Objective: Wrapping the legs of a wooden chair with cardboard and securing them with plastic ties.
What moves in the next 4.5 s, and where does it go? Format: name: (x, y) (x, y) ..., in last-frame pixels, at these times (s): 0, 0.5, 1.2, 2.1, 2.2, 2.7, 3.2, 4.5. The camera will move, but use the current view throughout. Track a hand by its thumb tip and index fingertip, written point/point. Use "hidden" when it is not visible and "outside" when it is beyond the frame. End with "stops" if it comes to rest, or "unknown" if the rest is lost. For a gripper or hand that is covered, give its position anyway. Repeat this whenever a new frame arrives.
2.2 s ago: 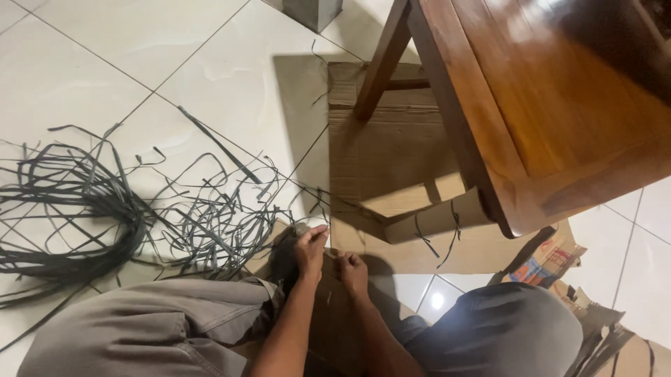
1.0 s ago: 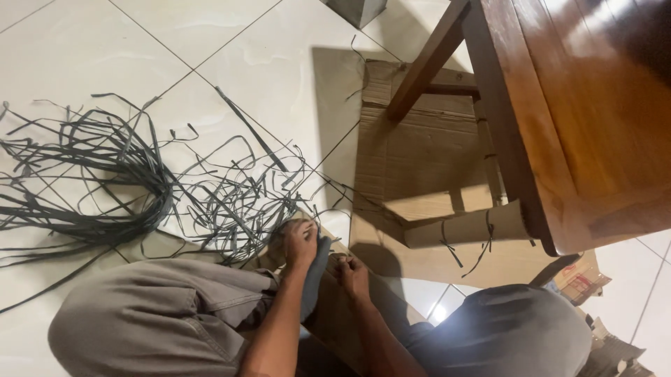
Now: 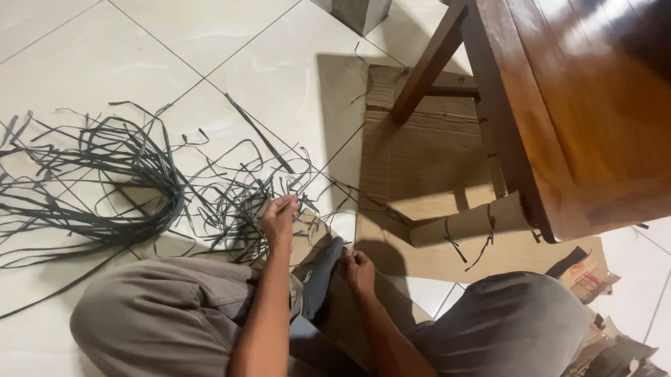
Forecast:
thin tan plastic tie: (348, 249) (371, 214) (400, 233) (456, 251) (445, 254) (442, 256) (424, 246) (424, 246)
left hand: (295, 205)/(291, 195) (348, 200)/(344, 198) (403, 228)/(401, 229) (437, 215)/(433, 217) (441, 221)/(436, 222) (447, 219)/(442, 221) (416, 231)/(411, 227) (417, 251)/(417, 251)
right hand: (346, 253)/(343, 259) (379, 218)/(378, 215) (406, 241)/(401, 243) (465, 252)/(458, 252) (461, 246)/(454, 248) (453, 239)/(446, 242) (451, 250)/(442, 258) (434, 249)/(435, 248)

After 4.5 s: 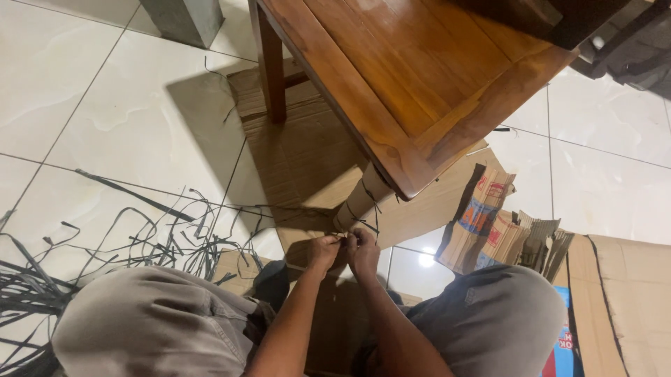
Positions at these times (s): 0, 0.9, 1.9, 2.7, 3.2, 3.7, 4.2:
right hand: (350, 236)/(352, 234) (348, 240)/(348, 234) (346, 236)/(349, 236) (350, 238)/(348, 236) (347, 241)/(345, 238) (357, 239)/(357, 238) (365, 233)/(366, 237)

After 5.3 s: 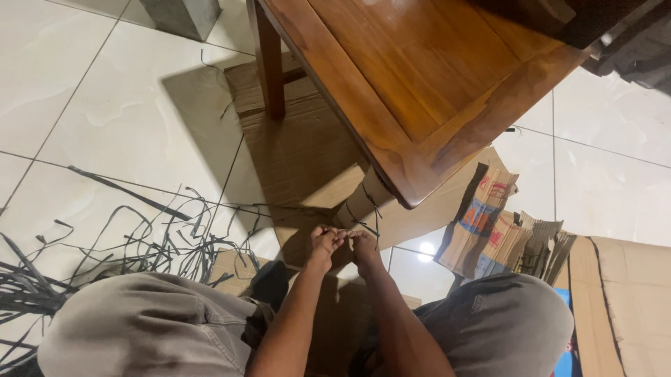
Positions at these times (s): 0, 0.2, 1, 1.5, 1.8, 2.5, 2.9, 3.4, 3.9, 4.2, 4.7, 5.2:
left hand: (335, 230)/(331, 230) (335, 231)/(330, 230) (350, 238)/(347, 239) (344, 245)/(348, 240) (343, 243)/(346, 236) (341, 233)/(344, 234) (343, 232)/(342, 234) stops

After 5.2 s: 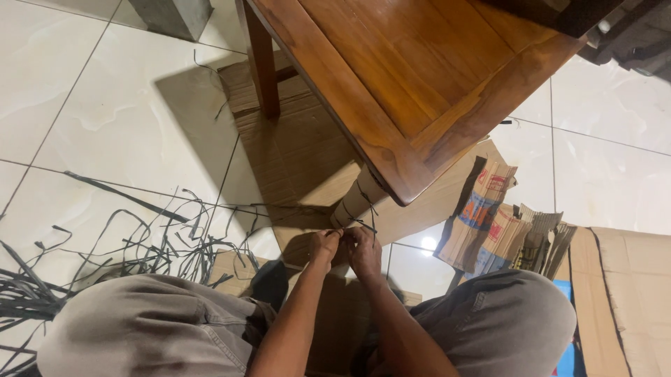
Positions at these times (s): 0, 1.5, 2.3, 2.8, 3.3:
right hand: (346, 240)/(345, 236) (349, 235)/(351, 231) (353, 242)/(353, 240) (351, 246)/(350, 248) (351, 248)/(350, 250)

